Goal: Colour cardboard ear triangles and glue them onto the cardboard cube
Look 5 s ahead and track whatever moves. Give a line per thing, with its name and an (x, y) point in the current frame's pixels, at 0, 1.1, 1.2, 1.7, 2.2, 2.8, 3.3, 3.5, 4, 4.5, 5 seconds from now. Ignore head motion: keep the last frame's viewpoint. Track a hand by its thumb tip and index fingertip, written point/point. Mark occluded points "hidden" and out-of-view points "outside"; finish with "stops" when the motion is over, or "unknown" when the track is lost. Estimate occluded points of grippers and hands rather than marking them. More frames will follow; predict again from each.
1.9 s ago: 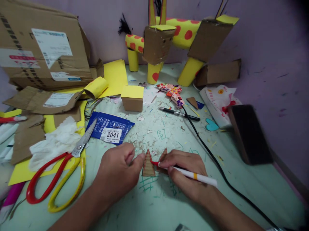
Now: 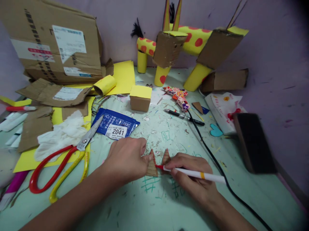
white marker with red tip: (192, 173) (192, 175) (193, 176) (196, 173) (193, 175) (193, 179) (193, 174) (194, 174) (198, 175) (200, 194) (194, 195)
right hand: (174, 169)/(164, 173) (173, 171)/(164, 176) (174, 172)/(166, 179) (176, 170)/(168, 177) (176, 173)/(166, 179) (176, 176)/(168, 185) (174, 171)/(166, 176) (175, 171)/(167, 180) (175, 169)/(169, 165) (183, 184)/(175, 175) (180, 186)/(174, 189)

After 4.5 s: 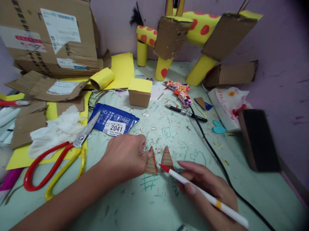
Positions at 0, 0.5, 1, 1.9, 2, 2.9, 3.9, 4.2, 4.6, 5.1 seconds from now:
white marker with red tip: (202, 194) (196, 194) (202, 195) (199, 194) (197, 195) (185, 197) (183, 198) (181, 203) stops
right hand: (184, 183)/(176, 173) (181, 185)/(174, 187) (182, 185)/(177, 191) (181, 185)/(175, 184) (175, 186)/(170, 184) (166, 186)/(158, 183) (166, 188)/(159, 186) (166, 193)/(158, 193) stops

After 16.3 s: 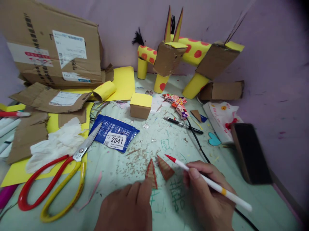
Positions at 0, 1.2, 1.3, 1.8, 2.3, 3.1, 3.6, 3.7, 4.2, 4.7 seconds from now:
white marker with red tip: (208, 181) (188, 177) (187, 176) (185, 171) (186, 170) (191, 177) (194, 183) (191, 182) (195, 196) (197, 195)
right hand: (190, 170)/(185, 170) (173, 173)/(173, 182) (172, 172)/(172, 181) (170, 167)/(166, 171) (171, 166)/(168, 172) (176, 173)/(177, 183) (177, 179)/(176, 188) (176, 178)/(174, 186) (178, 189)/(176, 198) (179, 189)/(179, 199)

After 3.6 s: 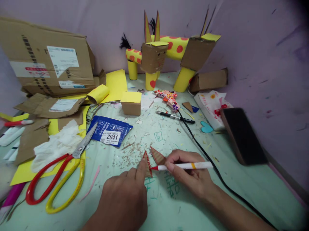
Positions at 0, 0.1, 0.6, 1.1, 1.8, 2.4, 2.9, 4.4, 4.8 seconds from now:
white marker with red tip: (182, 166) (179, 166) (184, 178) (185, 177) (197, 159) (185, 150) (183, 152) (180, 156) (180, 157)
left hand: (131, 185)/(143, 159) (131, 183)/(144, 158) (132, 185)/(144, 159) (132, 184)/(144, 159) (136, 169)/(142, 159) (147, 141)/(147, 145) (148, 146)/(150, 150) stops
right hand: (167, 164)/(167, 173) (166, 163)/(165, 171) (167, 173)/(167, 182) (169, 173)/(170, 183) (180, 154)/(179, 159) (172, 147)/(171, 152) (169, 148)/(169, 153) (166, 153)/(163, 155) (166, 154)/(163, 155)

